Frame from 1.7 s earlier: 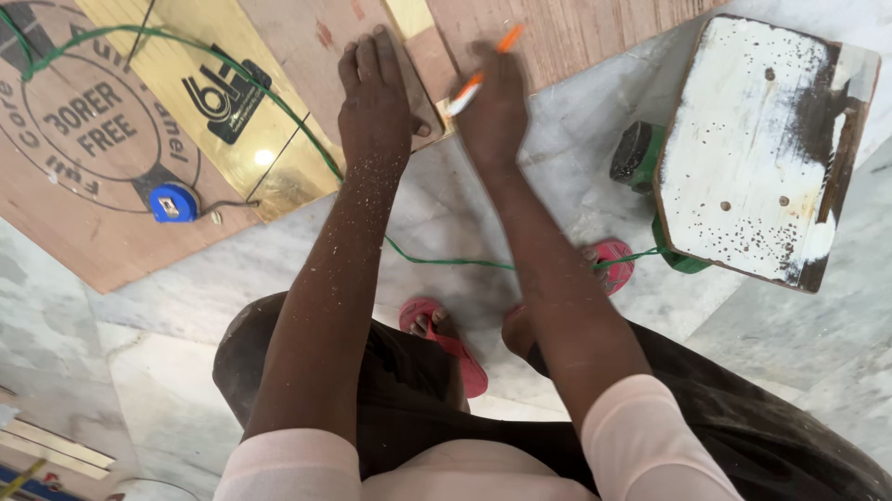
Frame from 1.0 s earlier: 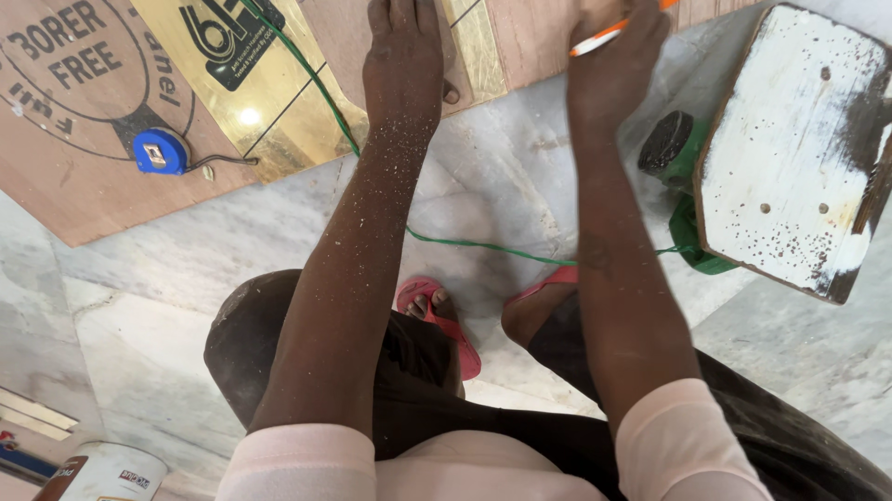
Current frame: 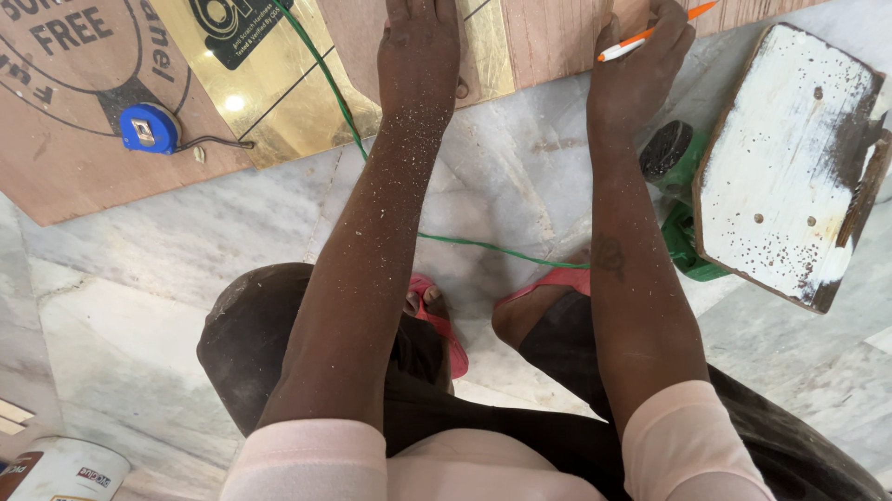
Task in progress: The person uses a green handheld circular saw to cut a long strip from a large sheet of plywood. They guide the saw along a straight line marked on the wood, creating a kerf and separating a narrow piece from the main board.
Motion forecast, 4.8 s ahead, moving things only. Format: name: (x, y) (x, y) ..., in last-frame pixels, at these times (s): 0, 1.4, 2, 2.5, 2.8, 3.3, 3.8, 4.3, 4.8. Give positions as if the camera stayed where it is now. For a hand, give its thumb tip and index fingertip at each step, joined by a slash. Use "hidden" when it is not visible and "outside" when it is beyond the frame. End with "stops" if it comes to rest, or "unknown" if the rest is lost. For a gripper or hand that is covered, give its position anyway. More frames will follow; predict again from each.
orange and white pen: (652, 33) (593, 17) (529, 38) (497, 218) (492, 249) (772, 170) outside (836, 167) outside
small wooden block: hidden outside (481, 22) (482, 13) stops
green power cord: (422, 235) (422, 235) (422, 235) (422, 235) (404, 247) (515, 176) outside (570, 317) (457, 274)
left hand: (441, 63)/outside (457, 94)/outside (457, 93)/outside (457, 88)/outside (465, 102)/outside (455, 173)/(430, 141) outside/(451, 492) (535, 279)/(499, 231) (425, 239)/(422, 200)
right hand: (606, 23)/(658, 2) (551, 9)/outside (509, 43)/(526, 12) (503, 242)/(496, 226) (491, 267)/(489, 257) (737, 186)/(737, 167) (889, 254)/outside (813, 185)/(820, 150) outside

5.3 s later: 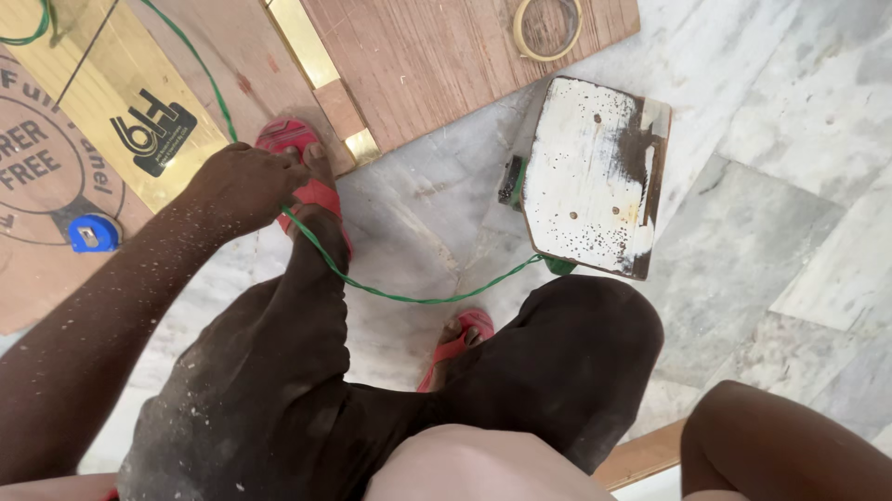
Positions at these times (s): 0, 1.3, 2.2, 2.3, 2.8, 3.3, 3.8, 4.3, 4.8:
green circular saw: (591, 178) (591, 178) (594, 169) (598, 165) (633, 148) (623, 130) (418, 120) (391, 139) (395, 159)
small wooden block: (339, 109) (339, 109) (339, 109) (339, 109) (329, 110) (318, 111) (201, 68) stops
green power cord: (295, 223) (304, 222) (251, 129) (252, 124) (299, 191) (299, 191) (255, 196) (217, 311) (290, 272)
left hand: (294, 201)/(296, 185) (301, 204)/(299, 177) (288, 194)/(311, 181) (305, 171)/(319, 157) (371, 95)/(357, 42) (320, 131)/(292, 69) (337, 250)/(339, 239) (266, 318)/(276, 299) (295, 247)/(292, 220)
right hand: (745, 209)/(764, 197) (708, 205)/(709, 198) (575, 235)/(573, 231) (580, 235)/(577, 231) (640, 226)/(637, 219) (709, 182)/(706, 172) (466, 165)/(469, 123) (414, 204)/(408, 161) (408, 232)/(415, 206)

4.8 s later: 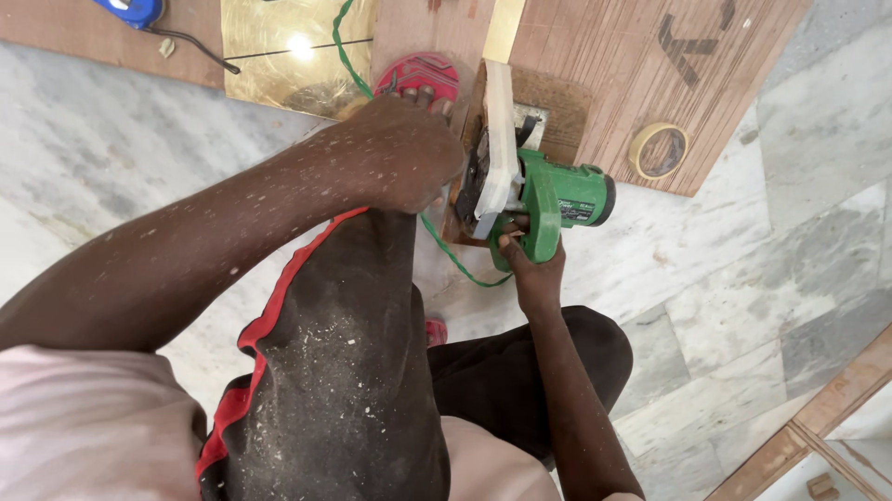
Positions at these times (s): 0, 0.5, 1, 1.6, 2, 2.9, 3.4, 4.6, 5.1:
green circular saw: (530, 174) (514, 198) (517, 194) (516, 213) (521, 210) (525, 207) (526, 201) (530, 185) (534, 179)
green power cord: (424, 220) (382, 141) (381, 110) (383, 114) (397, 84) (406, 74) (405, 57) (406, 36) (408, 30)
left hand: (416, 192)/(424, 165) (424, 243)/(422, 215) (438, 183)/(446, 144) (432, 202)/(431, 184) (447, 169)/(447, 154) (446, 151)/(444, 143) (447, 121)/(445, 116) (471, 78)/(486, 37) (473, 72)/(489, 31)
right hand: (503, 240)/(518, 222) (488, 271)/(496, 247) (491, 271)/(501, 258) (492, 278)/(500, 264) (489, 276)/(499, 264) (494, 271)/(494, 263) (495, 263)/(496, 256) (501, 251)/(503, 244) (503, 244)/(504, 236)

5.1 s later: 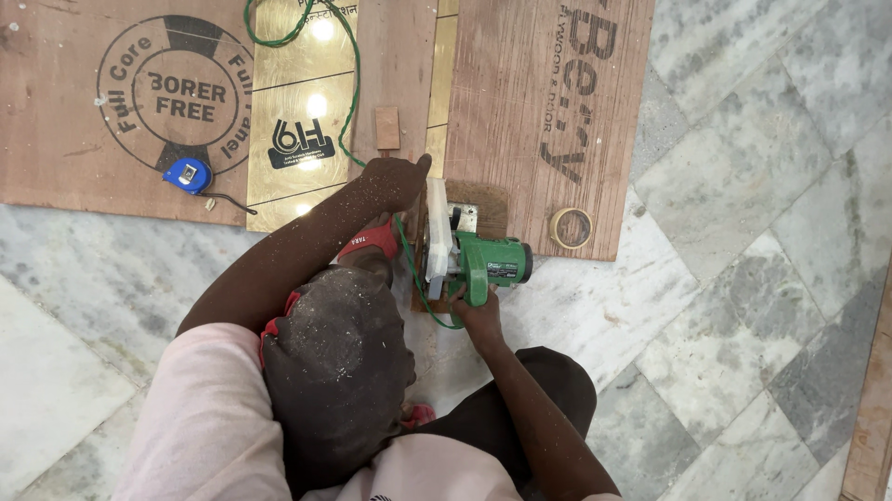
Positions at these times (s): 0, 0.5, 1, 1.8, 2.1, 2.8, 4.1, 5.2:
green circular saw: (470, 250) (470, 246) (471, 239) (471, 232) (473, 227) (473, 219) (476, 198) (476, 185)
green power cord: (362, 164) (364, 155) (367, 144) (364, 134) (364, 132) (360, 124) (344, 84) (341, 68)
left hand: (410, 185)/(417, 161) (412, 181)/(418, 156) (414, 174)/(418, 150) (410, 170)/(414, 142) (409, 168)/(413, 141) (405, 164)/(412, 132) (384, 143)/(386, 108) (376, 139)/(367, 96)
right hand: (455, 302)/(455, 295) (456, 298)/(457, 292) (457, 292)/(457, 287) (458, 283)/(458, 277) (458, 278)/(459, 273) (458, 270)/(460, 263) (460, 253)/(462, 245) (462, 240)/(464, 232)

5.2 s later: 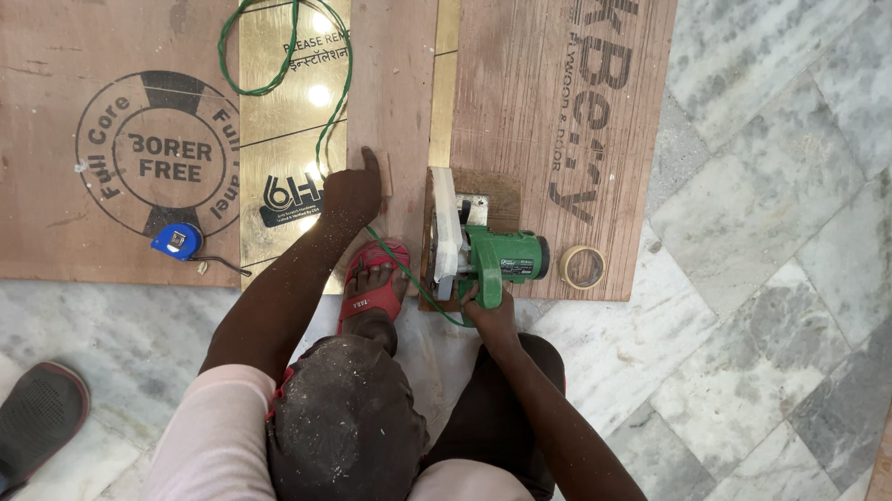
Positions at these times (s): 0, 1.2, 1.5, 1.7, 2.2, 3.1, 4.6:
green circular saw: (481, 245) (483, 230) (483, 226) (483, 222) (484, 217) (486, 201) (489, 178)
green power cord: (325, 175) (314, 189) (314, 195) (313, 203) (307, 166) stops
left hand: (373, 193)/(362, 148) (378, 220)/(385, 188) (383, 204)/(393, 190) (388, 203)/(392, 196) (260, 105)/(198, 83) (354, 160)/(338, 107) (397, 168)/(404, 84)
right hand: (466, 305)/(469, 297) (468, 287)/(470, 278) (469, 283)/(470, 276) (468, 282)/(471, 274) (470, 272)/(472, 264) (472, 251)/(472, 249) (473, 228)/(476, 224)

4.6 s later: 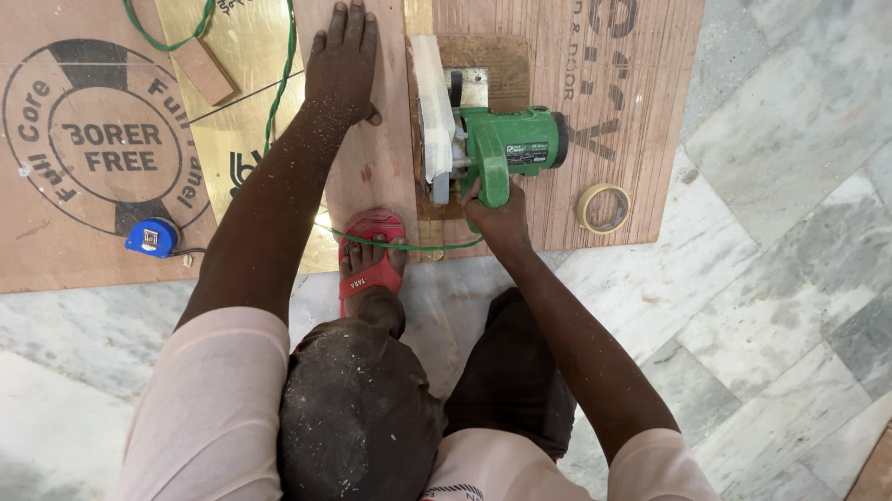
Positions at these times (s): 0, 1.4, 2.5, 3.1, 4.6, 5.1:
green circular saw: (482, 132) (484, 109) (484, 91) (486, 82) (486, 44) (485, 35)
left hand: (376, 122)/(366, 12) (371, 119)/(366, 11) (376, 121)/(369, 7) (381, 68)/outside outside unknown
right hand: (467, 195)/(471, 190) (469, 181)/(472, 168) (465, 162)/(472, 150) (468, 158)/(474, 144) (466, 130)/(470, 123) (467, 123)/(473, 113)

